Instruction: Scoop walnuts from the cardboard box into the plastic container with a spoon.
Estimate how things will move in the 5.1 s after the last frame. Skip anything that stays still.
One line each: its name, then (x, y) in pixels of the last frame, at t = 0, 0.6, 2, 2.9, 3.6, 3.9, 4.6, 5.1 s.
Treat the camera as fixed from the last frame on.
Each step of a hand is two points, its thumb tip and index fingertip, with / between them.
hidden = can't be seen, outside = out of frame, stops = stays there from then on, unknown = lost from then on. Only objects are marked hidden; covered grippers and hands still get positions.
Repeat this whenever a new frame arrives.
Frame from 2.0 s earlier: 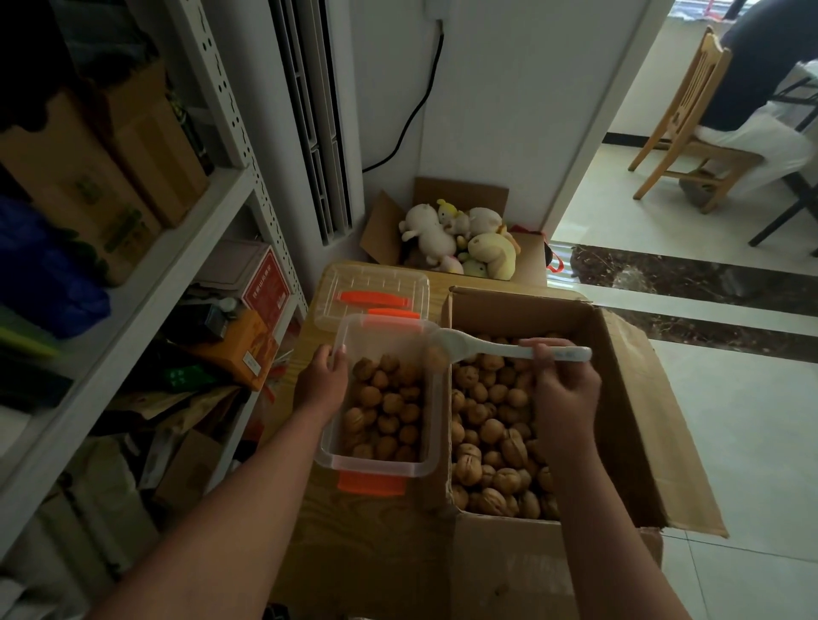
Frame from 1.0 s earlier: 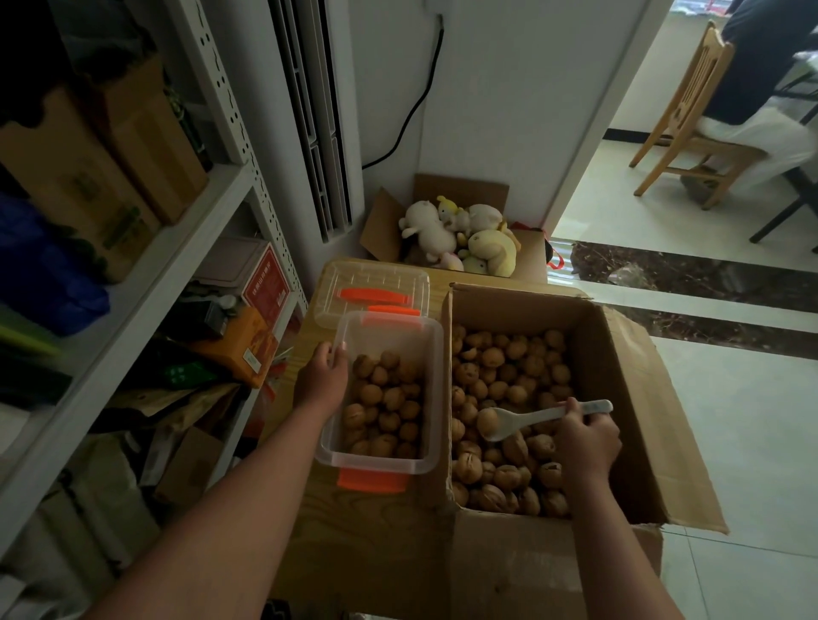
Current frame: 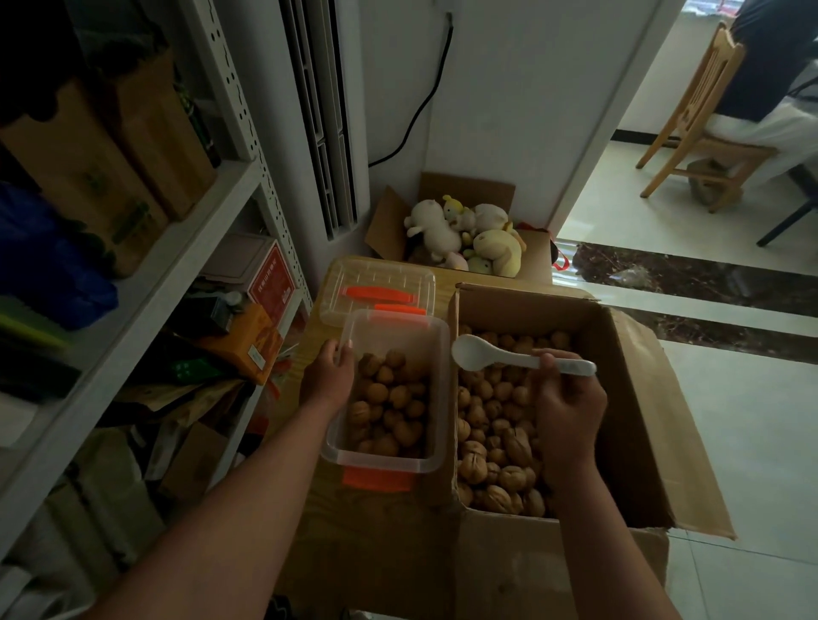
white plastic spoon: (515, 359) (509, 440) (548, 378) (536, 398) (520, 357) (519, 411) (516, 428) (529, 381)
walnut: hidden hidden hidden (474, 453) (474, 453) (474, 453) (471, 452) (472, 388)
right hand: (544, 358)/(534, 354) (534, 403)/(529, 412) (558, 367)/(554, 367) (583, 378)/(571, 384) (547, 355)/(537, 351) (534, 391)/(531, 392) (540, 401)/(536, 412) (576, 362)/(563, 365)

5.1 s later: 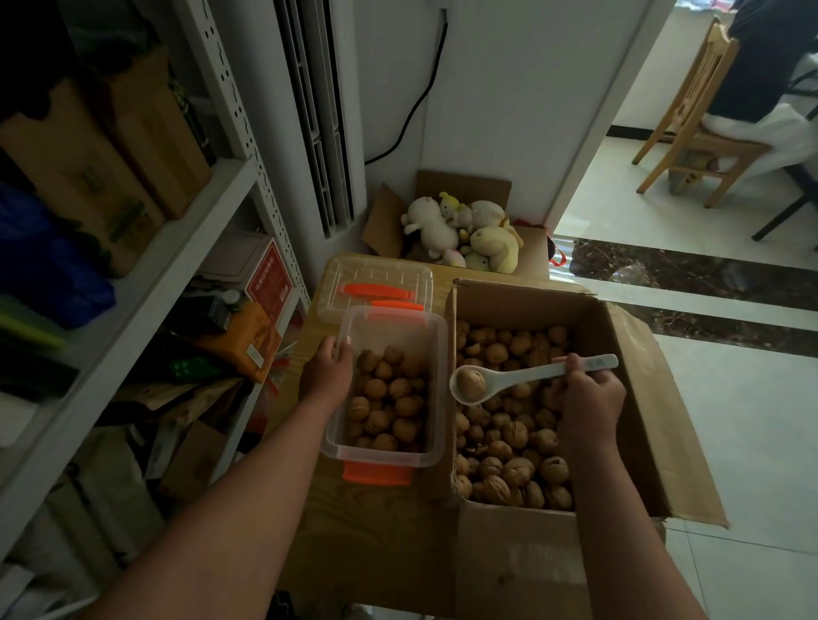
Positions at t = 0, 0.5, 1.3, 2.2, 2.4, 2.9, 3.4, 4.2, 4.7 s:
white plastic spoon: (527, 375) (472, 342) (527, 413) (534, 433) (523, 394) (458, 360) (546, 411) (509, 435) (438, 380)
walnut: hidden hidden hidden (495, 476) (472, 422) hidden hidden hidden hidden
walnut: hidden hidden hidden hidden hidden hidden hidden (469, 479) (393, 397)
right hand: (573, 355)/(560, 358) (490, 353)/(481, 343) (538, 392)/(532, 394) (558, 389)/(547, 398) (560, 359)/(545, 368) (475, 363)/(468, 355) (575, 366)/(561, 386) (535, 385)/(522, 404) (461, 364)/(451, 374)

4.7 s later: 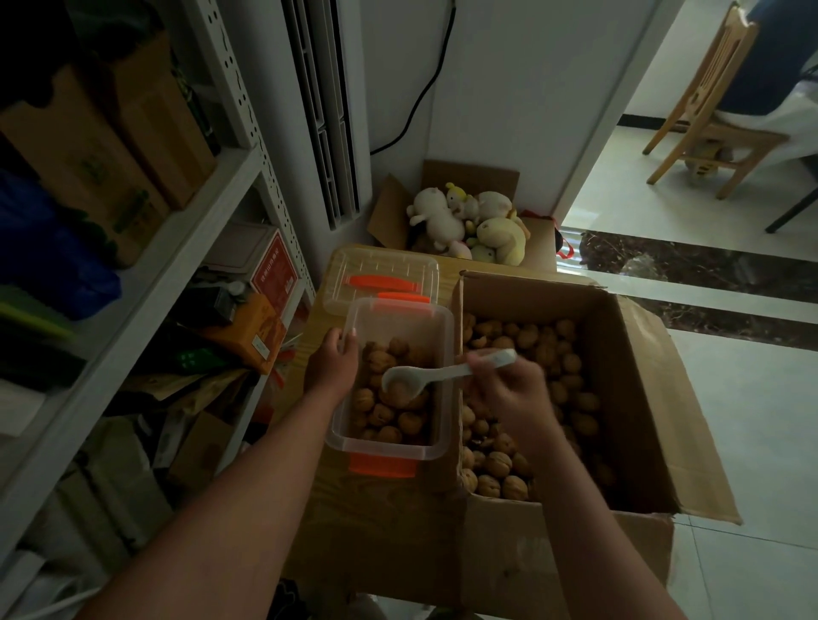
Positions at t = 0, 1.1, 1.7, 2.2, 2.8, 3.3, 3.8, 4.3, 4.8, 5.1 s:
white plastic spoon: (445, 373) (586, 360) (548, 370) (536, 362) (518, 337) (513, 347) (502, 349) (504, 328) (514, 337) (511, 368)
walnut: hidden hidden (524, 352) (502, 331) hidden hidden hidden hidden hidden hidden
walnut: hidden hidden hidden hidden hidden hidden (473, 329) (465, 301) (408, 337) (408, 337)
right hand: (468, 358)/(458, 368) (586, 371)/(593, 362) (566, 374)/(556, 374) (566, 378)/(553, 371) (542, 360)/(534, 345) (525, 360)/(522, 348) (523, 353)/(512, 351) (535, 343)/(521, 333) (523, 352)/(520, 341) (521, 370)/(515, 373)

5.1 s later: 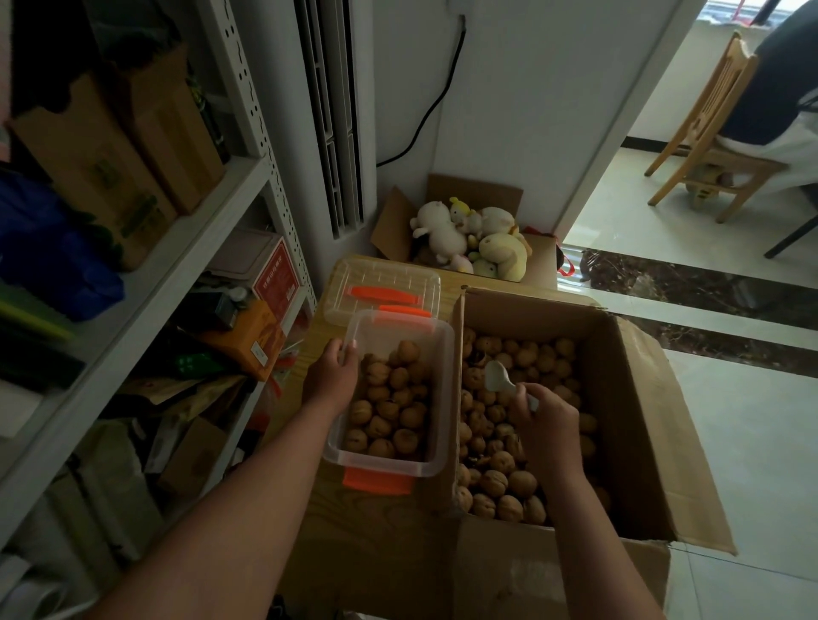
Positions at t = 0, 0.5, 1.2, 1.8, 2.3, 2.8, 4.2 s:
white plastic spoon: (510, 386) (512, 381) (432, 347) (536, 394) (508, 394) (520, 401) (562, 397)
walnut: hidden (477, 358) (384, 349) stops
right hand: (520, 389)/(513, 391) (540, 390)/(527, 385) (445, 372)/(444, 348) (554, 388)/(545, 397) (523, 389)/(512, 397) (553, 389)/(537, 403) (564, 405)/(562, 392)

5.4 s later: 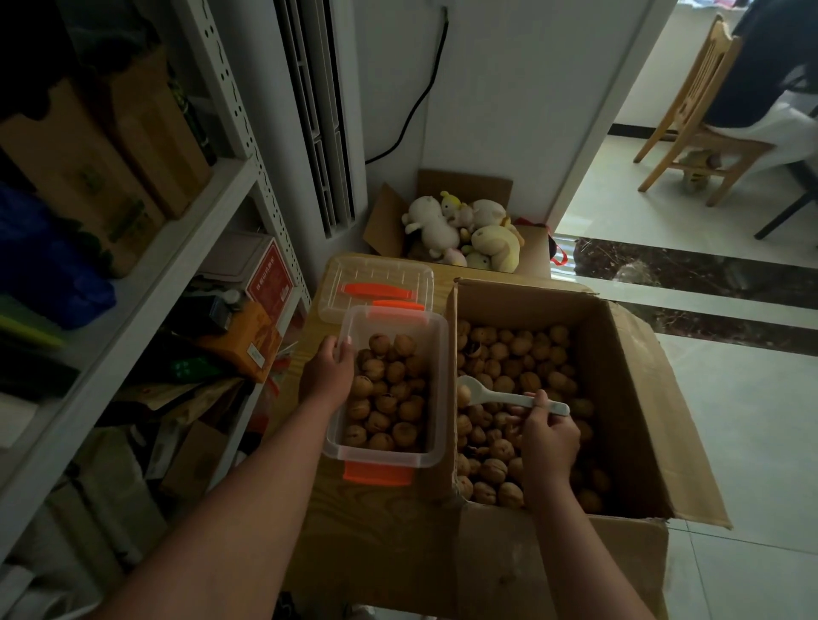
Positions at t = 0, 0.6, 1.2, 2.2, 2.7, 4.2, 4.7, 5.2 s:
white plastic spoon: (509, 399) (508, 347) (512, 397) (509, 412) (499, 367) (506, 407) (523, 370) (492, 350)
walnut: (463, 394) (451, 330) hidden hidden hidden hidden hidden hidden
walnut: hidden hidden hidden (464, 419) (440, 362) (364, 419) stops
walnut: hidden hidden hidden hidden hidden (465, 403) (472, 353) hidden
right hand: (541, 395)/(528, 399) (550, 351)/(531, 346) (526, 384)/(520, 386) (540, 392)/(529, 402) (551, 361)/(528, 364) (531, 398)/(523, 410) (570, 373)/(552, 372) (516, 367)/(506, 353)

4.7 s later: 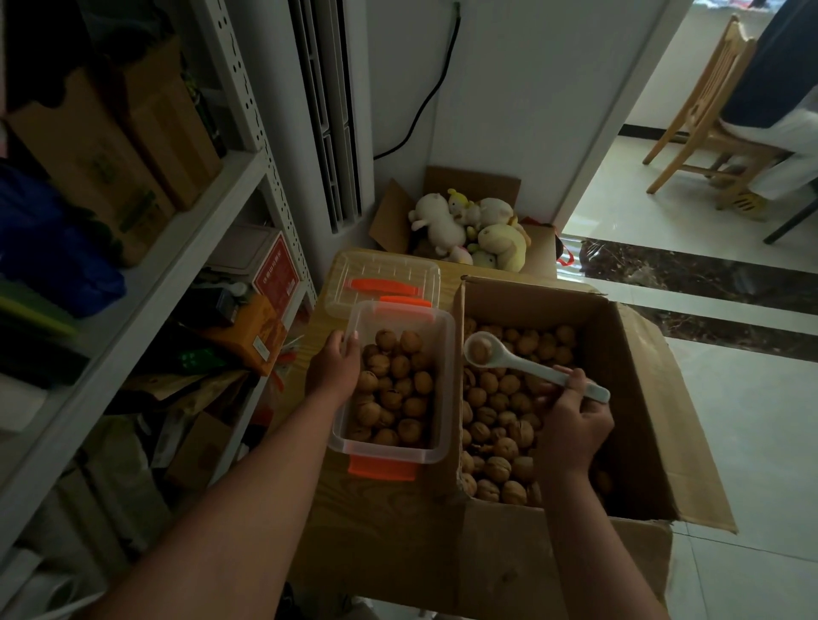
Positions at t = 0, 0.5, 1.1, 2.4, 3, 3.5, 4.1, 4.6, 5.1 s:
white plastic spoon: (530, 368) (500, 347) (513, 383) (533, 360) (525, 368) (488, 404) (536, 369) (507, 361) (499, 405)
walnut: hidden hidden hidden (475, 345) (423, 394) stops
walnut: hidden hidden hidden hidden hidden hidden (481, 354) (417, 421) (417, 421)
right hand: (578, 373)/(559, 371) (524, 365)/(514, 351) (522, 402)/(517, 382) (585, 363)/(564, 361) (548, 374)/(537, 365) (493, 406)/(485, 414) (588, 373)/(565, 370) (556, 360)/(533, 362) (513, 396)/(504, 394)

